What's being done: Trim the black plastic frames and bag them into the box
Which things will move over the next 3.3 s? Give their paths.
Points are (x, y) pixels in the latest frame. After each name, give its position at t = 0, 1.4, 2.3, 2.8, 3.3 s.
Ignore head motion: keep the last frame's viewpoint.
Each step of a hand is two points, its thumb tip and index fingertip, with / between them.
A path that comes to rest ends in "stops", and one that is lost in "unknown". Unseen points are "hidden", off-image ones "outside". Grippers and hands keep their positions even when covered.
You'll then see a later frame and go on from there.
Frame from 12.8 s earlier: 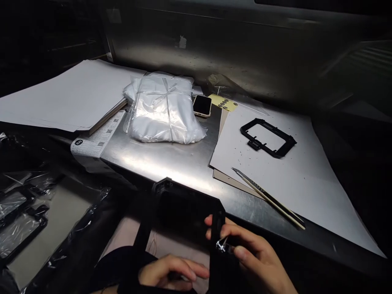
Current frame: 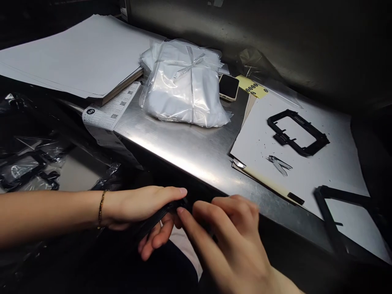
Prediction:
black plastic frame: (160, 216) hidden (143, 197) (161, 111) (167, 183)
clear plastic bag: hidden hidden (208, 128) (216, 106) (251, 136)
right hand: (199, 231)/(183, 219) (191, 140)/(186, 142) (216, 162)/(210, 170) (284, 81)/(271, 87) (238, 177)/(233, 185)

